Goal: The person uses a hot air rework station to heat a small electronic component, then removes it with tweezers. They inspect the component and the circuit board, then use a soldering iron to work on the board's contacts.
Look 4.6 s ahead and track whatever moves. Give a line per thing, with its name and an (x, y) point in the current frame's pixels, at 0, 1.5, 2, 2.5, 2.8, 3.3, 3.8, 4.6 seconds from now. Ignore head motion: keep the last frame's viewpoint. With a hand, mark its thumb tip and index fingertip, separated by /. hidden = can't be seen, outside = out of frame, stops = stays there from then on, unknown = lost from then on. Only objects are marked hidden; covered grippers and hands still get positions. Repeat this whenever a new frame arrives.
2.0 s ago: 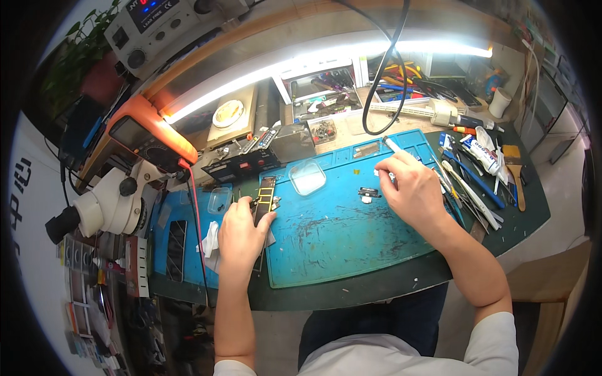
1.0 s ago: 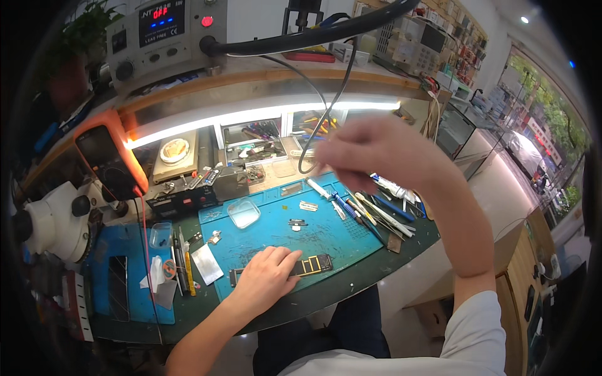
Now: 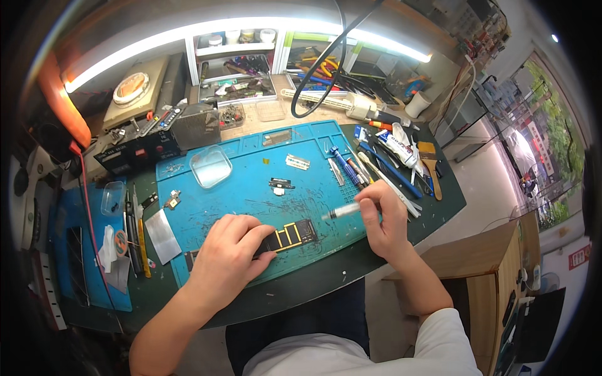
long black circuit board: (252, 246) (252, 245) (253, 245) (251, 245) (251, 244) (246, 249) (249, 255) (264, 284)
white flux syringe: (350, 209) (329, 226) (332, 226) (346, 189) (324, 140) stops
blue and yellow soldering iron: outside outside outside outside outside outside outside (517, 133)
left hand: (266, 256)/(270, 232) (266, 261)/(270, 233) (265, 260)/(270, 234) (264, 260)/(270, 235) (267, 258)/(271, 236) (273, 250)/(271, 232) (276, 231)/(278, 217) unknown
right hand: (358, 198)/(360, 197) (331, 214)/(322, 208) (333, 213)/(324, 208) (354, 190)/(359, 171) (332, 157)/(332, 136) (281, 36)/(288, 7) outside (536, 146)/(522, 116)

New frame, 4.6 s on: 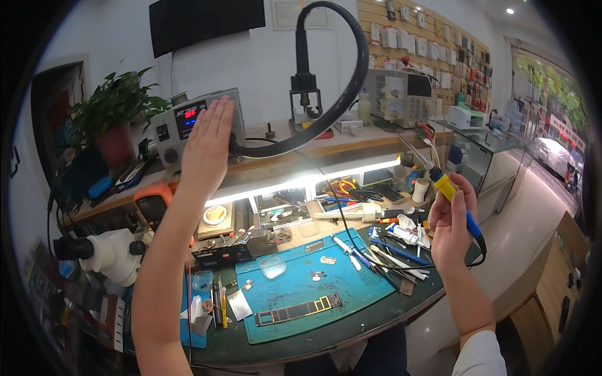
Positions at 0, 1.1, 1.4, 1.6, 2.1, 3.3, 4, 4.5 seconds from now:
blue and yellow soldering iron: (446, 189) (400, 279) (400, 285) (399, 286) (386, 288) (379, 290) stops
left hand: (215, 137)/(229, 101) (311, 315)/(311, 296) (309, 322)/(313, 300) (309, 322)/(315, 301) (298, 306)/(299, 298) (312, 325)/(317, 295) (313, 326)/(316, 308) (305, 310)/(301, 306)
right hand: (460, 189)/(449, 173) (406, 272)/(398, 281) (409, 279)/(400, 282) (408, 282)/(399, 282) (390, 294)/(387, 285) (385, 291)/(380, 290) stops

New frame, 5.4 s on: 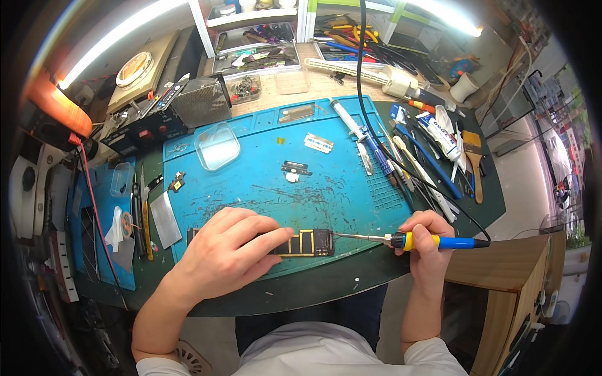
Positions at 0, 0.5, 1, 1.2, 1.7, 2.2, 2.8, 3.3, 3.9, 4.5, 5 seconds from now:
long black circuit board: (262, 243) (264, 244) (261, 242) (263, 244) (263, 244) (263, 244) (263, 244) (263, 244) (272, 218) (264, 215) (265, 215)
blue and yellow soldering iron: (408, 241) (409, 241) (410, 241) (407, 241) (408, 240) (408, 240) (407, 240) (415, 236) (443, 228) stops
left hand: (272, 261)/(286, 234) (268, 254)/(285, 236) (281, 268)/(290, 252) (264, 244)/(264, 235) (234, 212)/(247, 199) (232, 210)/(246, 197) (234, 211)/(247, 196) (241, 248)/(243, 212) (231, 215)/(241, 201) (205, 186)/(209, 168) (233, 214)/(234, 202)
right hand: (414, 226)/(403, 230) (415, 226)/(404, 231) (416, 225)/(405, 231) (414, 225)/(403, 231) (415, 224)/(403, 231) (415, 224)/(403, 230) (413, 224)/(402, 230) (423, 216)/(411, 227) (460, 212)/(439, 222) (456, 213)/(436, 221) (455, 213)/(435, 221)

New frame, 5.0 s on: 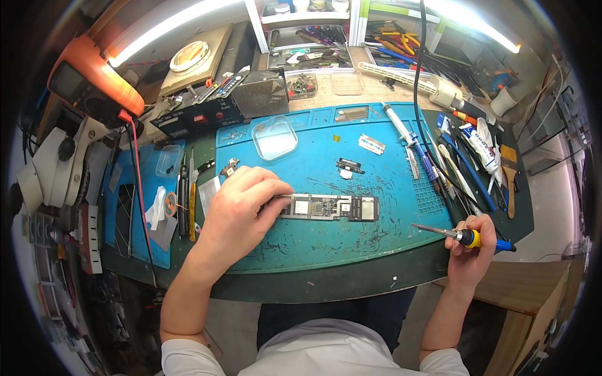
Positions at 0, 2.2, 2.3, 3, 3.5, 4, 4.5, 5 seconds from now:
blue and yellow soldering iron: (474, 239) (468, 248) (468, 249) (469, 249) (465, 245) (463, 245) (465, 248) (468, 252)
left hand: (284, 203)/(287, 191) (290, 203)/(288, 200) (290, 203)/(288, 200) (277, 209)/(294, 197) (283, 205)/(291, 199) (287, 204)/(290, 197) (282, 205)/(287, 199) (274, 212)/(285, 205)
right hand: (489, 223)/(470, 230) (489, 233)/(463, 236) (489, 234)/(463, 236) (489, 234)/(464, 239) (481, 228)/(459, 233) (479, 229)/(458, 233) (480, 234)/(460, 235) (486, 237)/(465, 241)

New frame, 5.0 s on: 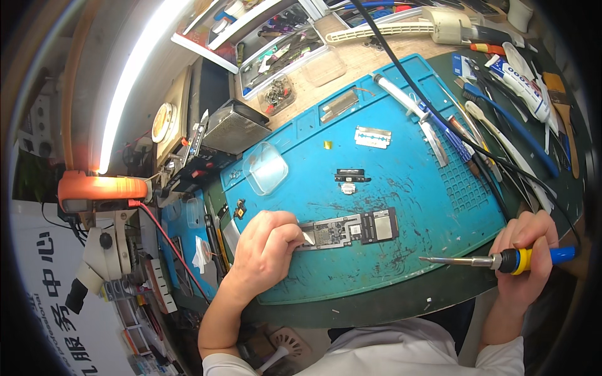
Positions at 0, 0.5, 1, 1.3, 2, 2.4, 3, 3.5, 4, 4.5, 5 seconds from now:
blue and yellow soldering iron: (520, 261) (524, 264) (526, 260) (526, 256) (523, 245) (515, 239) (509, 231) stops
left hand: (294, 239)/(296, 234) (295, 242)/(297, 237) (296, 240)/(298, 235) (299, 239)/(298, 234) (307, 243)/(302, 232) (314, 265)/(313, 229) (312, 270)/(311, 236) (310, 267)/(305, 234) (315, 262)/(307, 229) (289, 240)/(279, 232) (321, 226)/(305, 184)
right hand: (543, 240)/(519, 242) (547, 246)/(522, 246) (548, 242)/(523, 244) (547, 236)/(523, 241) (540, 221)/(518, 228) (532, 214)/(512, 222) (524, 209)/(508, 215) (525, 209)/(508, 215) (527, 209)/(510, 215) (528, 208)/(507, 214) (528, 208)/(509, 209)

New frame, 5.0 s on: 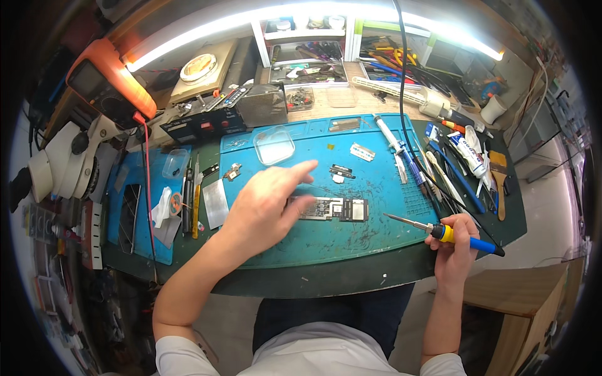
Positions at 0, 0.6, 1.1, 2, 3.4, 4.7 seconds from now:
long black circuit board: (309, 208) (306, 209) (304, 212) (303, 227) hidden (304, 221)
blue and yellow soldering iron: (448, 234) (438, 235) (439, 237) (437, 240) (434, 246) (432, 247)
left hand: (309, 202)/(314, 163) (305, 223)/(321, 190) (305, 228)/(322, 199) (303, 244)/(322, 215) unknown
right hand: (460, 219)/(445, 222) (450, 220)/(435, 224) (451, 222)/(435, 225) (446, 222)/(431, 231) (439, 232)/(428, 236) (438, 232)/(427, 237)

